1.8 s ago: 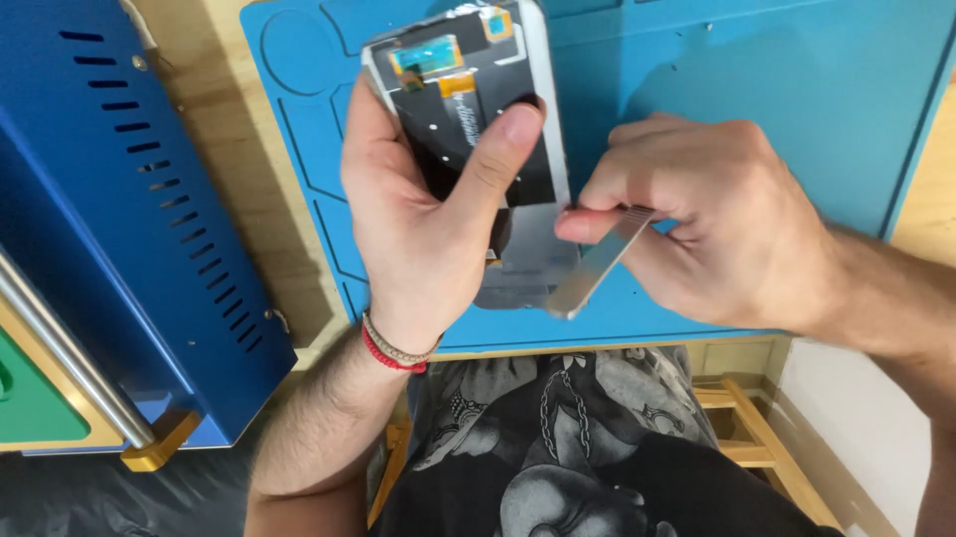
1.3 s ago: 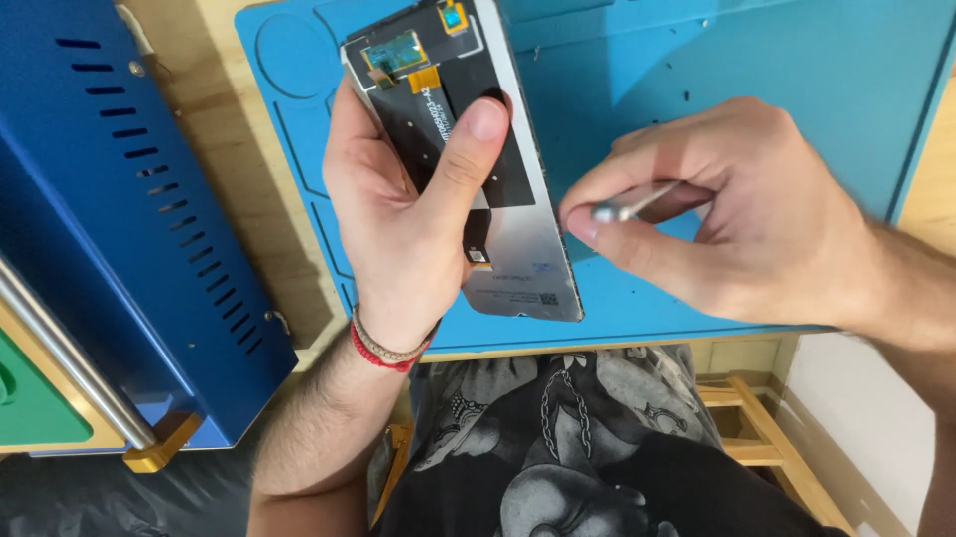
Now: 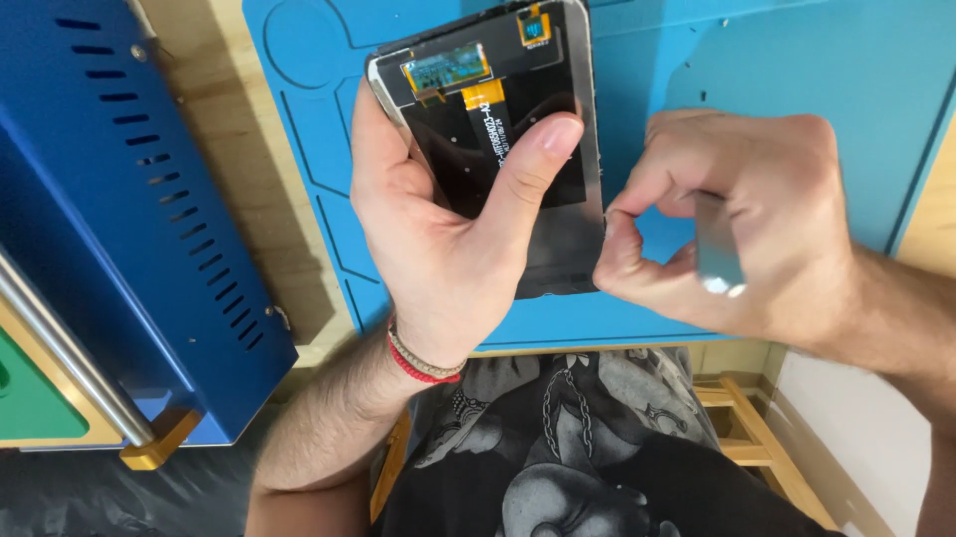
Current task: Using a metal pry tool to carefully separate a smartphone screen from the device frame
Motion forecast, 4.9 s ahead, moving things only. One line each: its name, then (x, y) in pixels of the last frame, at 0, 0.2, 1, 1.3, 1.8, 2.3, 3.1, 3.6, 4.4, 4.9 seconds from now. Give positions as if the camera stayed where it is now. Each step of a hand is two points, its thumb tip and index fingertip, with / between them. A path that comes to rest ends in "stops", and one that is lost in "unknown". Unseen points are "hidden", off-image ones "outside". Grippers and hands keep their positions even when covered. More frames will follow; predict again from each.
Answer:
smartphone screen assembly: (505, 161) (459, 148) (484, 167) (477, 162) (472, 156) (476, 153) (474, 152) (459, 160) (353, 156) (383, 156)
slim metal scalpel-like pry tool: (714, 239) (861, 127) (714, 190) (684, 216) (650, 238) (765, 125) (668, 159) (614, 227) (697, 157) (703, 255)
left hand: (563, 126)/(476, 74) (494, 99)/(419, 51) (510, 107)/(460, 67) (507, 105)/(451, 65) (523, 111)/(446, 62) (493, 97)/(436, 51) (507, 103)/(443, 63) (520, 135)/(413, 82) (252, 97)/(224, 27) (302, 96)/(245, 24)
right hand: (619, 209)/(647, 225) (645, 155)/(687, 172) (588, 246)/(581, 264) (588, 259)/(577, 274) (605, 254)/(598, 257) (633, 163)/(653, 196) (590, 231)/(595, 252) (620, 245)/(603, 220) (604, 217)/(592, 211) (599, 256)/(581, 246)

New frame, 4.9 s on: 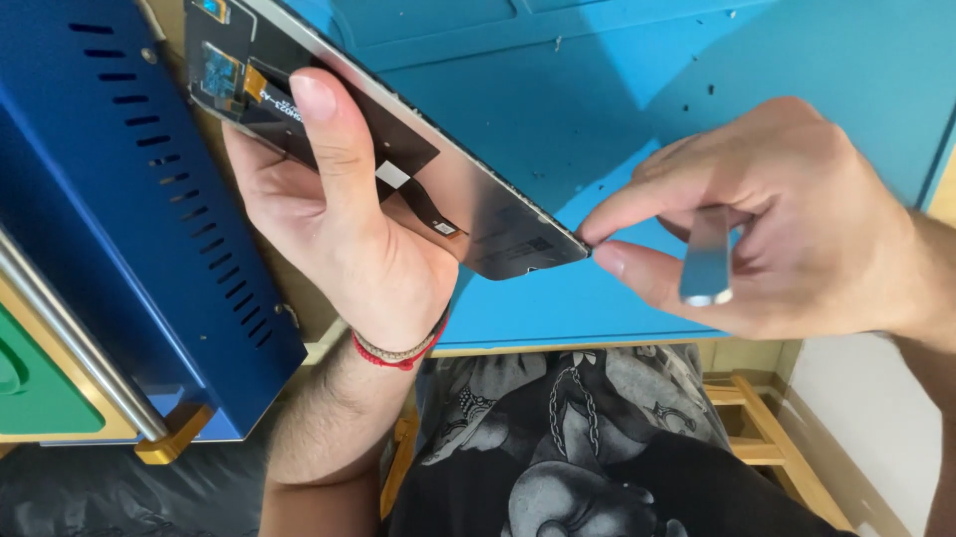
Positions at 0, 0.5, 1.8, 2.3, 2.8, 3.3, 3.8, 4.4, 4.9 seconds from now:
smartphone screen assembly: (388, 154) (427, 143) (444, 157) (458, 160) (456, 159) (456, 159) (447, 158) (437, 151) (453, 157)
slim metal scalpel-like pry tool: (710, 251) (609, 304) (736, 126) (707, 128) (680, 121) (655, 116) (645, 113) (730, 56) (813, 69)
left hand: (307, 95)/(252, 24) (427, 72)/(347, 25) (403, 68)/(393, 34) (431, 68)/(420, 40) (426, 72)/(407, 50) (421, 79)/(403, 50) (395, 87)/(366, 46) (386, 69)/(372, 29) (431, 77)/(402, 39)
right hand: (605, 252)/(587, 243) (570, 253)/(605, 255) (609, 253)/(609, 227) (603, 251)/(606, 228) (600, 240)/(606, 226) (595, 225)/(613, 220) (594, 210)/(610, 206) (644, 101)/(686, 144) (603, 191)/(745, 105)

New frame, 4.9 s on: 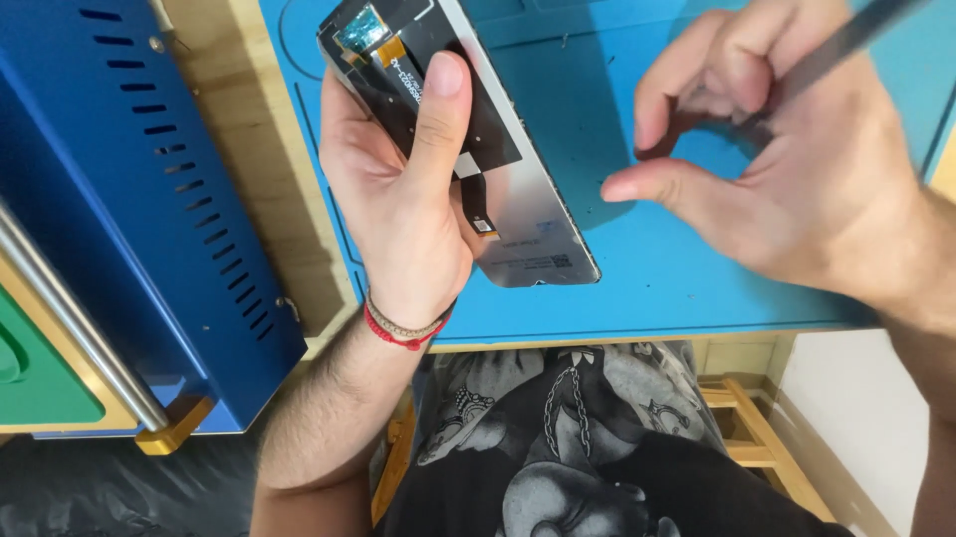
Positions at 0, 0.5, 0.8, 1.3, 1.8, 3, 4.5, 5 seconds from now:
smartphone screen assembly: (463, 149) (468, 146) (464, 147) (455, 143) (440, 137) (435, 138) (453, 145) (459, 146)
slim metal scalpel-like pry tool: (814, 67) (806, 103) (698, 227) (660, 238) (669, 232) (690, 184) (653, 237) (710, 142)
left hand: (444, 69)/(415, 32) (458, 72)/(425, 35) (456, 69)/(421, 33) (429, 69)/(392, 39) (396, 74)/(331, 32) (415, 91)/(334, 45) (463, 93)/(380, 42) (442, 100)/(367, 52)
right hand: (608, 187)/(748, 102) (669, 149)/(639, 156) (616, 256)/(595, 266) (615, 261)/(612, 275) (635, 210)/(638, 242) (630, 237)/(619, 242) (623, 219)/(624, 247) (611, 162)/(698, 193)

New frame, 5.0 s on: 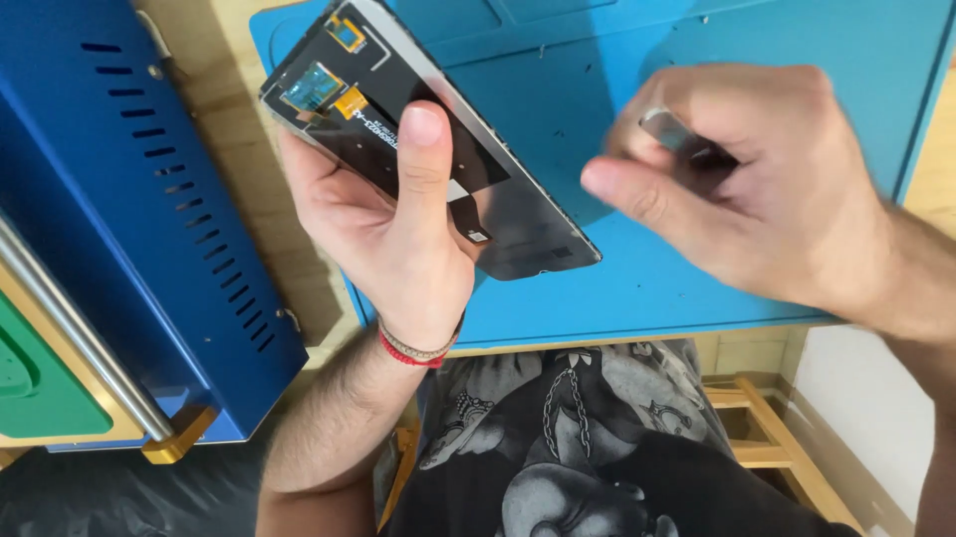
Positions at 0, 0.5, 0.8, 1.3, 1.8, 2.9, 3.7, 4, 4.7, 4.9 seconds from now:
smartphone screen assembly: (439, 155) (473, 162) (475, 161) (479, 158) (488, 169) (508, 176) (538, 214) (547, 215) stops
slim metal scalpel-like pry tool: (684, 142) (646, 214) (609, 214) (602, 222) (658, 198) (644, 161) (746, 53) (751, 59) (782, 64) (779, 68)
left hand: (419, 113)/(348, 71) (492, 114)/(437, 81) (493, 108)/(442, 81) (498, 111)/(443, 71) (497, 119)/(458, 77) (540, 131)/(488, 85) (570, 160)/(558, 97) (579, 160)/(571, 96) (585, 165)/(569, 96) (586, 165)/(576, 93)
right hand: (591, 164)/(676, 192) (584, 247)/(596, 250) (582, 222)/(602, 232) (595, 204)/(610, 232) (595, 232)/(596, 227) (608, 235)/(599, 246) (648, 134)/(700, 79) (628, 157)/(666, 95) (669, 153)/(702, 101) (664, 163)/(662, 154)

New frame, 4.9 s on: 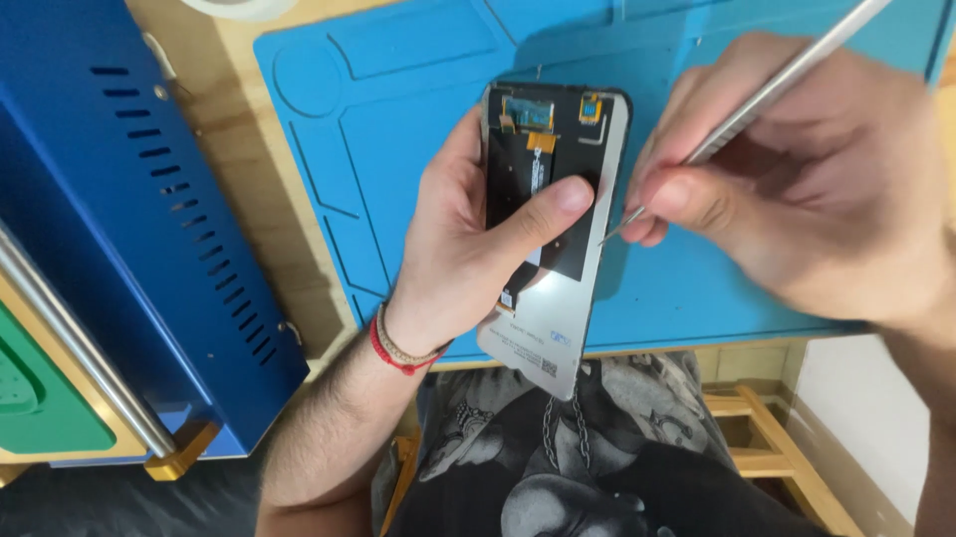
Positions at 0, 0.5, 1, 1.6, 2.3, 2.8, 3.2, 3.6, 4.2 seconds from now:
smartphone screen assembly: (550, 236) (546, 255) (541, 256) stops
slim metal scalpel-like pry tool: (762, 100) (797, 58) (772, 46) (693, 122) (767, 55) (809, 46) (828, 39) (781, 56) (787, 57)
left hand: (580, 188)/(570, 117) (587, 198)/(574, 127) (583, 193)/(568, 127) (578, 186)/(552, 132) (586, 191)/(561, 130) stops
right hand: (655, 188)/(653, 178) (642, 194)/(657, 196) (648, 167)/(657, 166) (608, 248)/(627, 241) (637, 194)/(650, 182) (656, 171)/(669, 155) (669, 156)/(684, 138) (649, 190)/(650, 178) (645, 192)/(658, 175)

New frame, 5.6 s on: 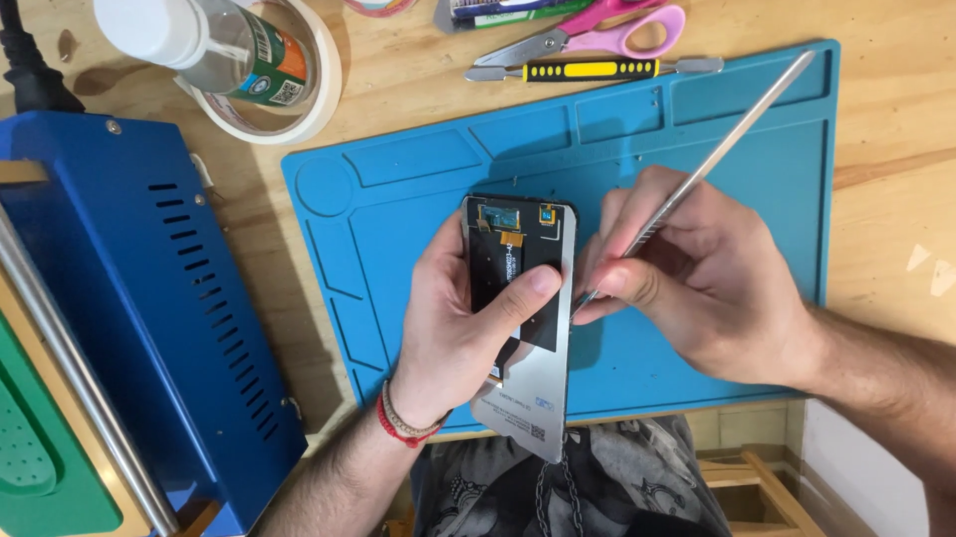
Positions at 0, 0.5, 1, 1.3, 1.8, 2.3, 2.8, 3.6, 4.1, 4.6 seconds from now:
smartphone screen assembly: (520, 324) (516, 323) (513, 311) (511, 304) (493, 309) (503, 320) (510, 317) (540, 355) (529, 346) (535, 340)
slim metal scalpel-like pry tool: (695, 179) (653, 200) (607, 285) (594, 294) (718, 193) (633, 265) (629, 256) (801, 111) (793, 109) (767, 124)
left hand: (551, 273)/(536, 220) (541, 268)/(529, 222) (546, 273)/(499, 227) (538, 260)/(495, 227) (499, 255)/(465, 215) (534, 275)/(493, 237) (545, 272)/(501, 227) (577, 313)/(572, 246) (561, 285)/(566, 236) (575, 287)/(559, 251)
right hand: (603, 277)/(614, 266) (606, 280)/(617, 293) (560, 329)/(590, 314) (578, 297)/(593, 297) (640, 170)/(595, 163) (569, 301)/(575, 320) (579, 299)/(578, 312) (840, 73)/(685, 167) (679, 212)/(670, 176) (658, 201)/(663, 190)

